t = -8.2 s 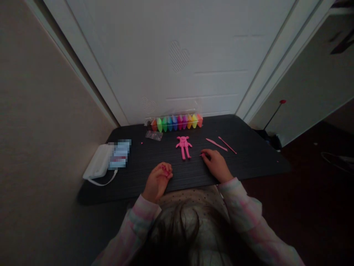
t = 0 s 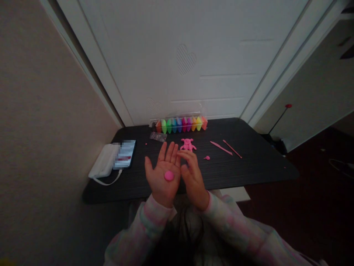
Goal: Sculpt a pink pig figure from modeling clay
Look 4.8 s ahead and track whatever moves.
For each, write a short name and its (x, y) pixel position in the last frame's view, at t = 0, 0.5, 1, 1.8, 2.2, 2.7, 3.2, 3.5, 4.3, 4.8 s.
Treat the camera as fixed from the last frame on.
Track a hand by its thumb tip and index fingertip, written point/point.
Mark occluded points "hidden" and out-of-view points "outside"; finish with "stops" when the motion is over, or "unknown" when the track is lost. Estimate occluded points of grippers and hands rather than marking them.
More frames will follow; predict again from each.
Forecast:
larger lump of pink clay: (169, 176) (179, 168) (180, 173) (180, 174) (180, 175) (181, 176) (179, 170) (180, 170) (180, 173) (181, 175)
left hand: (147, 156)/(165, 143) (175, 162)/(180, 159) (183, 175)/(184, 176) (183, 176)/(186, 175) (183, 177)/(187, 175) (184, 178)/(187, 174) (180, 171)/(183, 170) (179, 169)/(183, 170) (183, 175)/(184, 173) (184, 177)/(187, 176)
right hand: (181, 166)/(176, 155) (181, 174)/(178, 164) (181, 178)/(177, 169) (178, 180)/(173, 171) (179, 179)/(173, 172) (179, 179)/(174, 172) (179, 178)/(177, 165) (180, 175)/(178, 167) (179, 179)/(176, 172) (178, 179)/(173, 173)

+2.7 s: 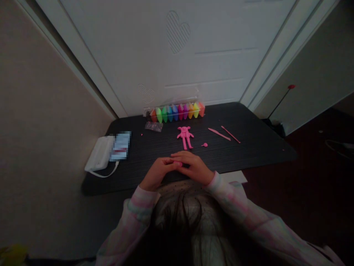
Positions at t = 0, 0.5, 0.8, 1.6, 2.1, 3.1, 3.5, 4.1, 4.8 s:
larger lump of pink clay: (178, 164) (176, 159) (176, 158) (177, 161) (178, 164) (179, 164) (176, 160) (173, 158) (171, 159)
left hand: (180, 166)/(184, 163) (177, 159)/(180, 159) (175, 158)/(179, 159) (180, 164)/(181, 161) (181, 165)/(184, 164) (182, 165)/(184, 162) (178, 161)/(181, 160) (175, 159)/(177, 160) (176, 160)/(178, 159)
right hand: (175, 168)/(170, 161) (175, 167)/(174, 154) (176, 164)/(174, 156) (176, 168)/(172, 161) (175, 168)/(169, 162) (175, 168)/(170, 162) (173, 164)/(168, 159) (171, 162)/(166, 157) (170, 163)/(165, 159)

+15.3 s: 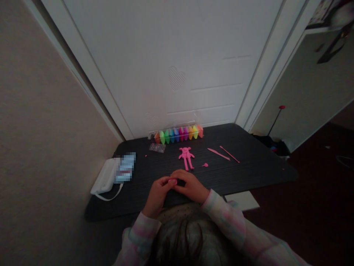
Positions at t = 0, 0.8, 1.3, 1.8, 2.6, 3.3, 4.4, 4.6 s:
larger lump of pink clay: (173, 183) (172, 182) (173, 182) (173, 180) (173, 180) (174, 180) (179, 186) (180, 188)
left hand: (176, 181)/(177, 179) (177, 182)/(179, 181) (177, 182)/(180, 180) (176, 181)/(179, 183) (176, 181)/(179, 182) (170, 174)/(179, 176) (171, 182)/(173, 180) (174, 187)/(177, 185)
right hand: (172, 186)/(168, 181) (172, 187)/(168, 182) (172, 187)/(168, 182) (173, 185)/(168, 180) (174, 184)/(170, 178) (173, 186)/(170, 178) (179, 195)/(177, 186) (188, 186)/(185, 177)

